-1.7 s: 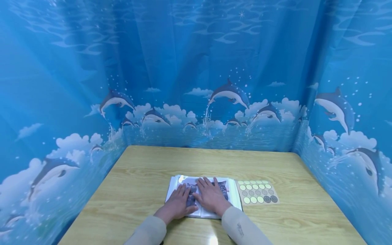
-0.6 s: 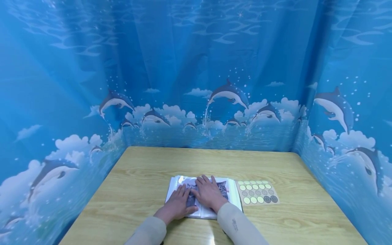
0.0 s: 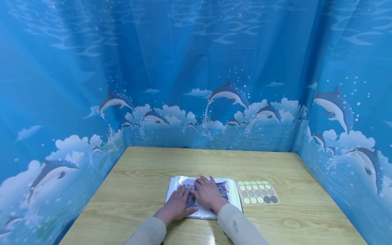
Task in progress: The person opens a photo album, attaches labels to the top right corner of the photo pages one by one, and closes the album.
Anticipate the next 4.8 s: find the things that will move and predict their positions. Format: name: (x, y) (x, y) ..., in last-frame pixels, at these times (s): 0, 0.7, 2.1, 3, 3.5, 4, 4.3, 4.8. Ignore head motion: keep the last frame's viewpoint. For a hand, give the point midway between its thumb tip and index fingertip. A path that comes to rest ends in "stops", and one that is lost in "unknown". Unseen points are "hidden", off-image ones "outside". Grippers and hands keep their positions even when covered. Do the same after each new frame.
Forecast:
right hand: (192, 187) (194, 187) (215, 184) (233, 184) (247, 185) (263, 187) (270, 188) (275, 189)

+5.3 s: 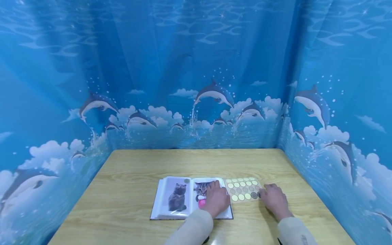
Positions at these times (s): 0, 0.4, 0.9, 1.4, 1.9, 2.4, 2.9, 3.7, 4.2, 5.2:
sheet of round gold stickers: (244, 189) (244, 189) (242, 180) (236, 175) (232, 174) (228, 167) (225, 168) (221, 167) (220, 166) (218, 171)
round gold sticker: (254, 195) (254, 195) (250, 186) (243, 182) (239, 178) (234, 173) (231, 173) (229, 175) (227, 176) hidden
left hand: (225, 195) (227, 194) (227, 181) (220, 175) (215, 173) (222, 173) (226, 175) (224, 176) (223, 176) (225, 180)
right hand: (263, 188) (262, 190) (260, 183) (255, 180) (252, 177) (248, 173) (244, 173) (238, 174) (228, 177) (228, 180)

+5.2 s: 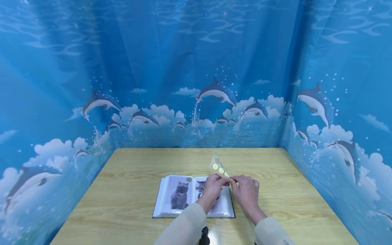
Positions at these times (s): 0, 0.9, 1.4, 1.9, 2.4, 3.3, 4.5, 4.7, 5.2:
sheet of round gold stickers: (220, 169) (221, 171) (220, 170) (221, 169) (222, 172) (245, 191) (250, 193) stops
round gold sticker: hidden hidden hidden (234, 180) (238, 179) (251, 180) (242, 178) (240, 178) (237, 179)
left hand: (227, 179) (227, 180) (226, 180) (226, 178) (225, 178) (239, 194) (227, 185) (223, 186) (216, 188)
right hand: (230, 179) (229, 181) (230, 181) (232, 180) (239, 179) (252, 176) (245, 177) (243, 178) (239, 180)

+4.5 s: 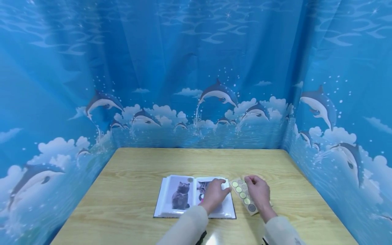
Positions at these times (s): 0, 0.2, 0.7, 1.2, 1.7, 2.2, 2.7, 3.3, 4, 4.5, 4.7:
round gold sticker: (244, 179) (242, 179) (238, 180) (236, 180) (231, 181) (226, 179) (221, 178) (218, 179) (216, 181) stops
left hand: (228, 186) (224, 186) (217, 189) (212, 192) (211, 196) unknown
right hand: (246, 178) (244, 179) (241, 181) (238, 181) (233, 181) (228, 179) (223, 178) (220, 177) (216, 181) (214, 183) (213, 183)

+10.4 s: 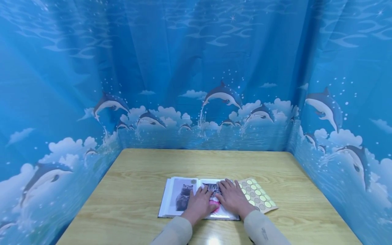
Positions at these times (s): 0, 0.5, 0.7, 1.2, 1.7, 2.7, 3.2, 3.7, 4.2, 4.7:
left hand: (215, 199) (214, 199) (215, 198) (215, 199) (215, 198) (209, 191) (207, 191) (208, 193) (213, 198) (215, 204)

